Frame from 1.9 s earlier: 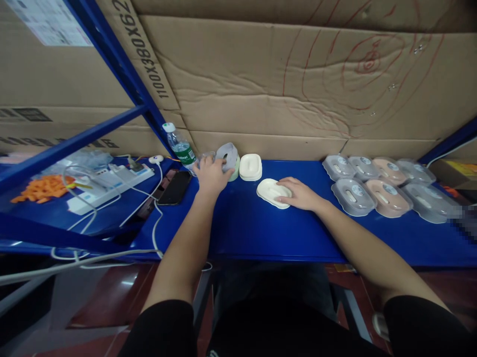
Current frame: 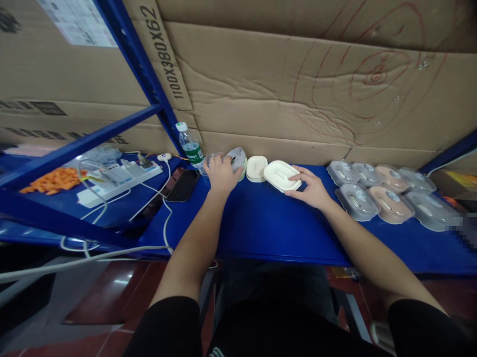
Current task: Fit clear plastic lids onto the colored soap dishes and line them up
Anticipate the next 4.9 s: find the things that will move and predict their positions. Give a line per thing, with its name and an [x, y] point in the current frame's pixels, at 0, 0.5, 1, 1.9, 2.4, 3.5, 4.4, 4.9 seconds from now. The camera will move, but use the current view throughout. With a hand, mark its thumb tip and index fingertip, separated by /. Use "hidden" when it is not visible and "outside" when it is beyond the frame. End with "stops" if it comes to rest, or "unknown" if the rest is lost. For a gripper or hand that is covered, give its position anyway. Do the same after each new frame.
cream soap dish base: [282, 176] [258, 161] stops
left hand: [241, 167]/[233, 157] [241, 164]/[233, 158] [242, 165]/[231, 155] [240, 171]/[235, 157] [237, 176]/[235, 171] [239, 172]/[239, 169] stops
right hand: [285, 193]/[288, 180] [252, 172]/[260, 163] [259, 177]/[267, 160] [290, 180]/[290, 172] [280, 190]/[278, 184] [280, 191]/[277, 186] [281, 190]/[279, 185] [285, 187]/[283, 181]

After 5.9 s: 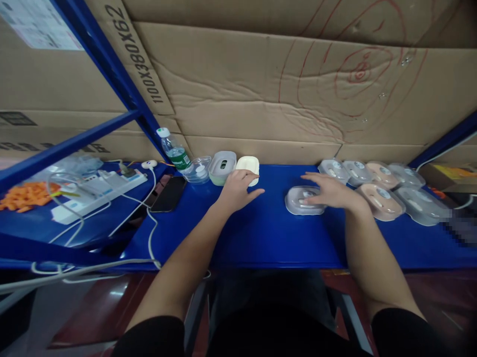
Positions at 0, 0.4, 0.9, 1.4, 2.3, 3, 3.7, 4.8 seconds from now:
clear plastic lid: [304, 198] [277, 195] [280, 186] [294, 185] [195, 153] [200, 163] stops
gray slotted soap dish tray: [304, 201] [277, 198] [280, 202] [280, 202] [280, 202] [278, 199] [280, 186] [224, 144]
left hand: [263, 190]/[260, 179] [268, 198]/[261, 172] [274, 203]/[270, 173] [271, 196]/[271, 180] [194, 161]/[186, 158] [200, 159]/[193, 155] [271, 201]/[271, 178] [226, 167]/[222, 165]
right hand: [303, 201]/[300, 179] [276, 212]/[273, 183] [279, 203]/[278, 176] [299, 171]/[302, 169] [286, 188]/[285, 176] [282, 218]/[276, 188] [284, 193]/[286, 172] [285, 188]/[286, 182]

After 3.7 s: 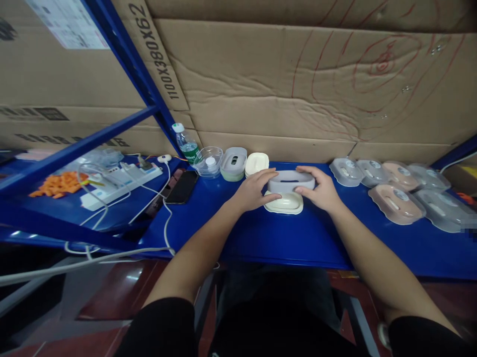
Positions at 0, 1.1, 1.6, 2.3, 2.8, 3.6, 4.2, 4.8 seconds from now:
gray slotted soap dish tray: [290, 181] [234, 139] [233, 153] stops
cream soap dish base: [284, 203] [284, 203] [283, 201] [285, 191] [282, 163] [258, 163] stops
left hand: [280, 197]/[280, 174] [236, 162]/[232, 160] [234, 166]/[228, 162] [236, 166]/[229, 168] [239, 167]/[229, 160] [255, 176]/[248, 163] [252, 176]/[252, 172] [252, 174]/[251, 167]
right hand: [293, 189]/[295, 168] [294, 185]/[295, 179] [295, 194]/[293, 191] [298, 184]/[295, 182] [290, 174]/[293, 173] [266, 175]/[269, 164] [264, 179]/[269, 162] [287, 164]/[288, 159]

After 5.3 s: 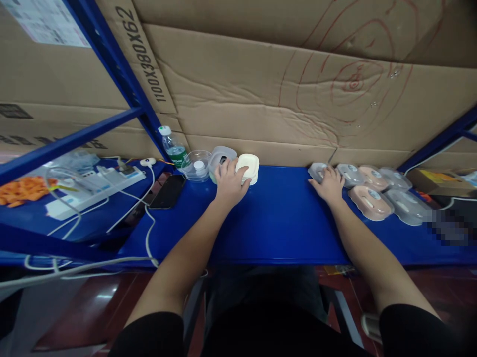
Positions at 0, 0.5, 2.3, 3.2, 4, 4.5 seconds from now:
clear plastic lid: [320, 173] [279, 186] [195, 164] stops
gray slotted soap dish tray: [320, 175] [279, 190] [277, 193] [277, 195] [280, 186] [290, 185]
left hand: [249, 179]/[247, 169] [269, 198]/[266, 174] [202, 166]/[199, 169] [251, 177]/[245, 167] [269, 198]/[271, 181] [274, 197]/[274, 176]
right hand: [309, 179]/[321, 169] [284, 198]/[285, 182] [293, 185]/[294, 174] [284, 208]/[282, 182] [286, 195]/[288, 176] [314, 171]/[304, 176]

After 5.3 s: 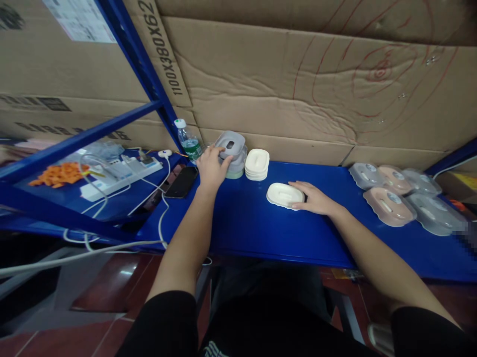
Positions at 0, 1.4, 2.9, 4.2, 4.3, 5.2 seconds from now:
cream soap dish base: [285, 195] [257, 152] [258, 157] stops
clear plastic lid: [366, 175] [366, 175] [367, 175] [297, 190] [308, 197] [205, 148]
gray slotted soap dish tray: [366, 178] [366, 178] [367, 178] [292, 195] stops
left hand: [230, 157]/[225, 150] [238, 163]/[226, 158] [245, 161]/[236, 152] [283, 195]/[296, 188] [287, 208]/[298, 196] [211, 153]/[198, 147]
right hand: [291, 208]/[287, 184] [254, 165]/[259, 164] [336, 173]/[347, 163] [313, 194]/[298, 183] [324, 185]/[295, 186] [313, 176]/[311, 176]

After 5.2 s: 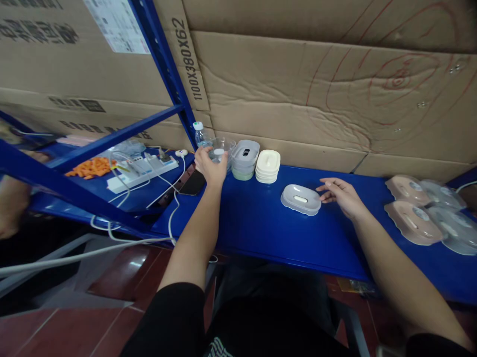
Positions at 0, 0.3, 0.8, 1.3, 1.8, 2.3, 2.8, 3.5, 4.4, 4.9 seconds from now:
gray slotted soap dish tray: [300, 198] [300, 198] [301, 198] [300, 196] [297, 193] [311, 186] [280, 145] [246, 148] [238, 148] [240, 149]
cream soap dish base: hidden hidden hidden hidden hidden [296, 200] [296, 200] [299, 190] [267, 160] [268, 158]
left hand: [225, 155]/[213, 148] [228, 158]/[220, 154] [227, 161]/[225, 159] [275, 178]/[267, 164] [294, 212]/[299, 185] [293, 200]/[304, 188] [273, 172]/[266, 166] [250, 160]/[238, 145] stops
right hand: [324, 181]/[321, 182] [321, 184]/[320, 183] [308, 202]/[308, 186] [304, 214]/[302, 185] [302, 211]/[302, 184] [342, 180]/[324, 189] [318, 189]/[315, 175] [308, 205]/[310, 202] [264, 170]/[271, 162] [327, 180]/[338, 167]

